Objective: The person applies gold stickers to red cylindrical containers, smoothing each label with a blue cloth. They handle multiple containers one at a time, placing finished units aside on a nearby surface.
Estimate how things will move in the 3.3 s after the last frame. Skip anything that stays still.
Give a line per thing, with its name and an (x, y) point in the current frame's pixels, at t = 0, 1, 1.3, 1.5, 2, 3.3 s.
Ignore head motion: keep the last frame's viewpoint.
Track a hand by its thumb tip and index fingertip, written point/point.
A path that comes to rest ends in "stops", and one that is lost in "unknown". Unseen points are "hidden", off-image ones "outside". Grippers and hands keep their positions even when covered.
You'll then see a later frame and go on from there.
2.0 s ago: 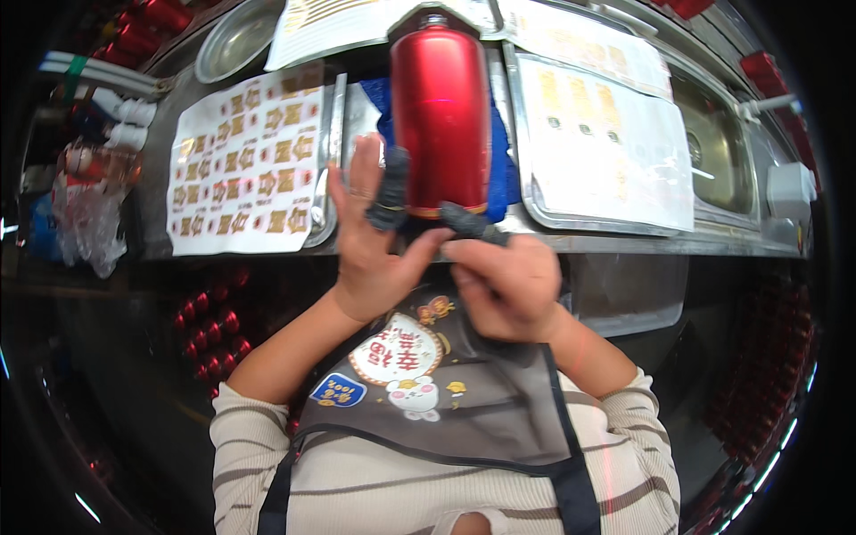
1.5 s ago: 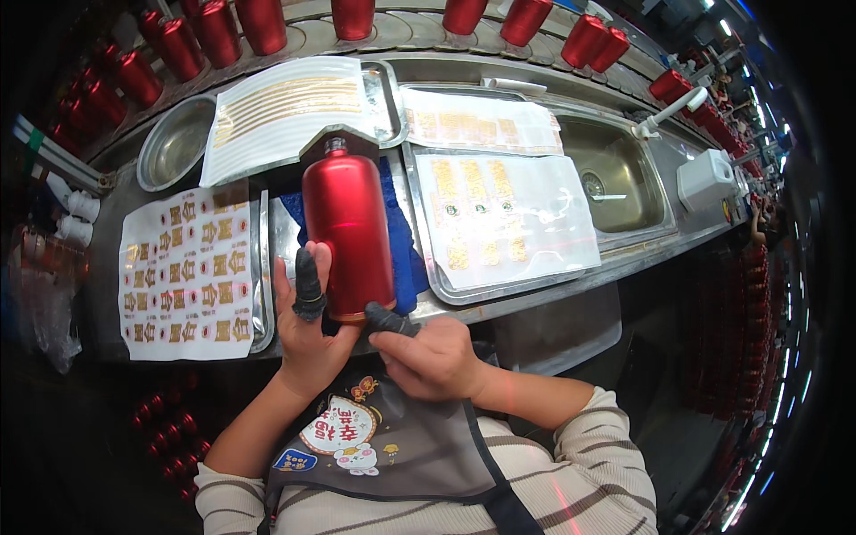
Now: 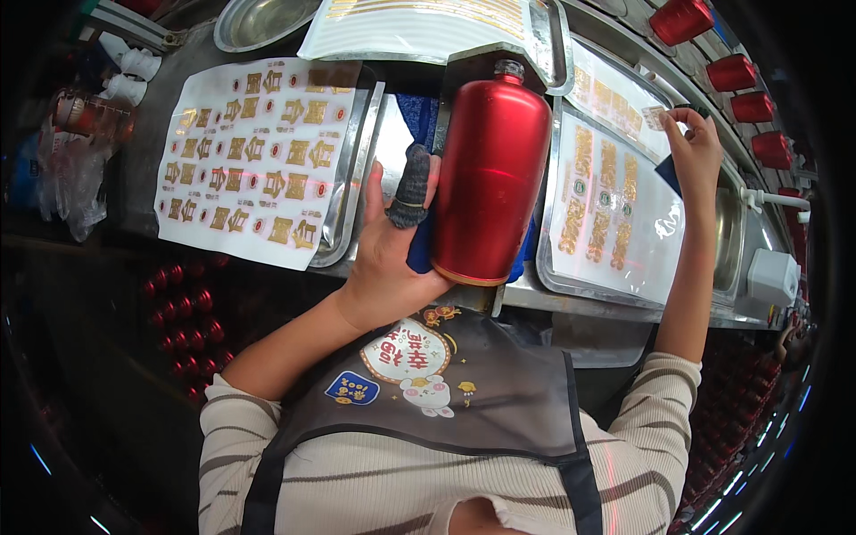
gold sticker with square four-character seal: (655, 119) (505, 168) (500, 170) (503, 174) (503, 175) (512, 175)
flat dark blue scraper: (669, 174) (583, 241) (529, 277) (532, 279) (533, 275) (453, 279)
left hand: (471, 265)/(438, 159) (494, 195)/(461, 125) (487, 187)/(454, 117) (492, 190)/(460, 118) (488, 191)/(456, 118) (442, 164)/(463, 132)
right hand: (666, 118)/(670, 117) (541, 165)/(553, 150) (508, 190)/(546, 164) (511, 194)/(547, 166) (515, 188)/(544, 170) (502, 235)/(473, 234)

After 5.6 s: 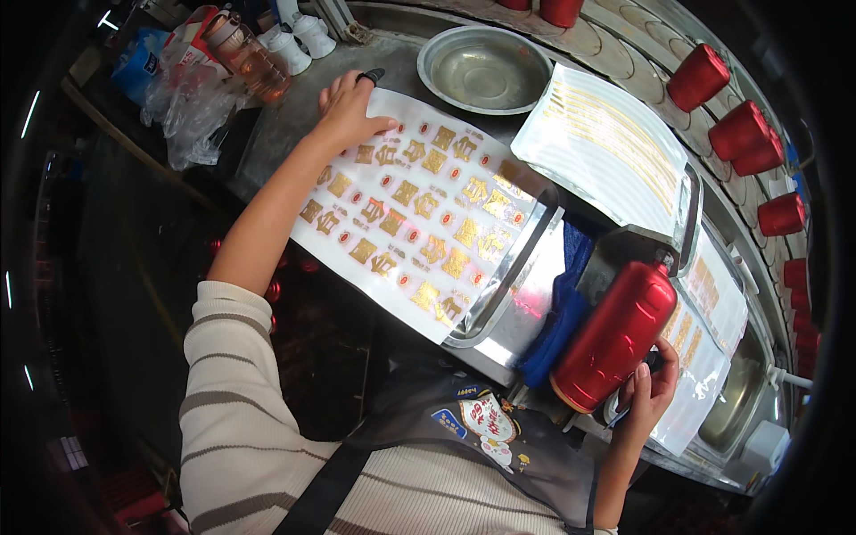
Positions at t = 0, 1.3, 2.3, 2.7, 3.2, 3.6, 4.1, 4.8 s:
red bottle: (615, 334) (616, 334) (610, 325) (593, 312) (588, 315) (591, 318) (586, 315) (593, 320)
gold sticker with two large characters and round logo: (376, 134) (372, 127) (567, 323) (608, 319) (591, 313) (596, 314) (593, 312) (603, 319)
flat dark blue scraper: (614, 408) (635, 391) (586, 434) (589, 411) (570, 397) (574, 394) (583, 399) hidden
left hand: (388, 122)/(373, 85) (374, 101)/(356, 76) (554, 329)/(567, 297) (634, 293)/(637, 277) (625, 281)/(638, 255) (626, 282)/(633, 265) (609, 257)/(607, 217) (583, 349)/(581, 288)
right hand: (639, 364)/(655, 337) (655, 329)/(672, 291) (585, 394)/(647, 333) (589, 374)/(641, 313) (589, 346)/(631, 297) (594, 340)/(637, 296) (603, 344)/(648, 298) (595, 340)/(635, 284)

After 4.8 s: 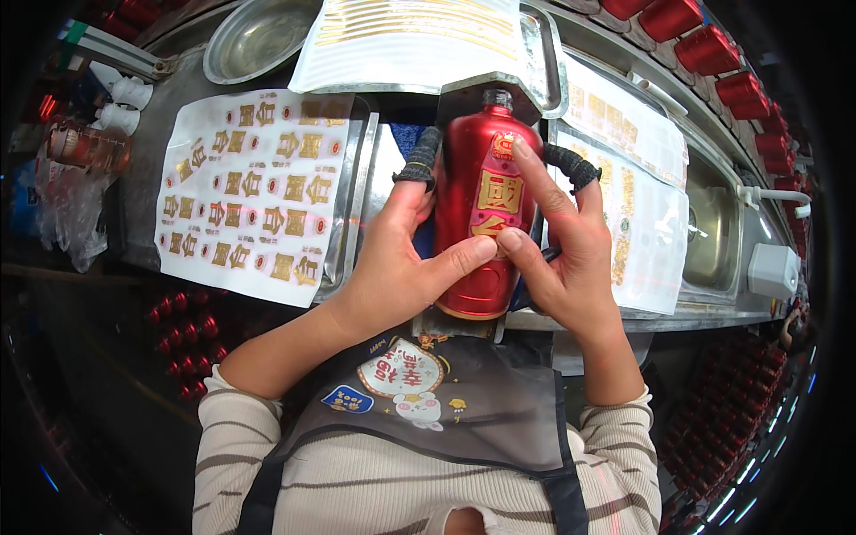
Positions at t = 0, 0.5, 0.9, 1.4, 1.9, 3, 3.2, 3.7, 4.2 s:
flat dark blue scraper: hidden hidden (539, 283) (530, 248) (533, 245) (536, 234) (540, 233) (551, 284) (537, 301)
left hand: (490, 248)/(459, 183) (491, 248)/(459, 193) (488, 216)/(457, 159) (500, 148)/(470, 128) (496, 141)/(474, 126) (502, 130)/(480, 121) (509, 138)/(478, 126) (489, 191)/(444, 165) (478, 230)/(442, 197)
right hand: (499, 233)/(512, 149) (497, 233)/(508, 151) (527, 208)/(547, 137) (508, 161)/(525, 135) (511, 157)/(526, 133) (519, 143)/(527, 132) (520, 140)/(529, 129) (535, 199)/(545, 161) (522, 224)/(539, 170)

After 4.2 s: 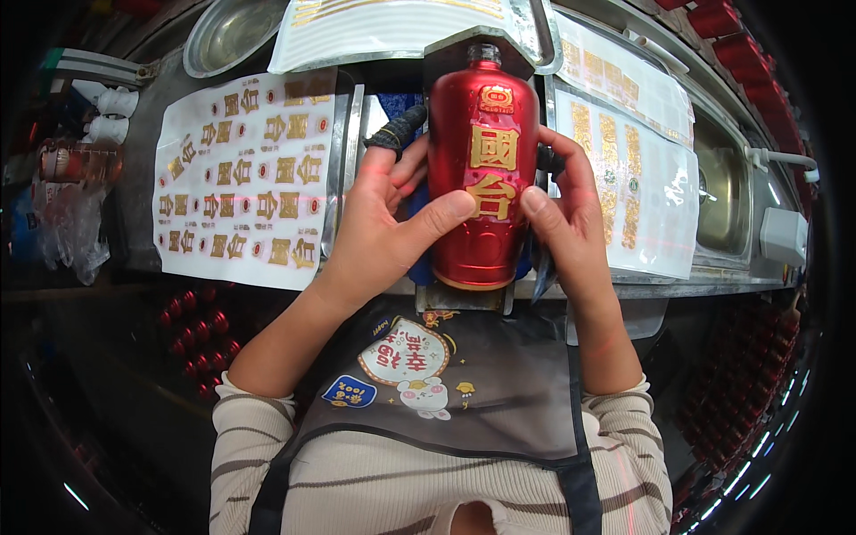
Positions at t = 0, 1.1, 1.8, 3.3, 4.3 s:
flat dark blue scraper: (543, 272) (534, 241) (537, 227) (590, 219) (605, 98)
left hand: (470, 196)/(431, 165) (494, 138)/(453, 107) (503, 128)/(453, 106) (499, 220)/(447, 177) (507, 226)/(475, 135)
right hand: (520, 187)/(534, 130) (518, 146)/(540, 111) (516, 133)/(539, 108) (607, 157)/(581, 146) (581, 107)/(600, 86)

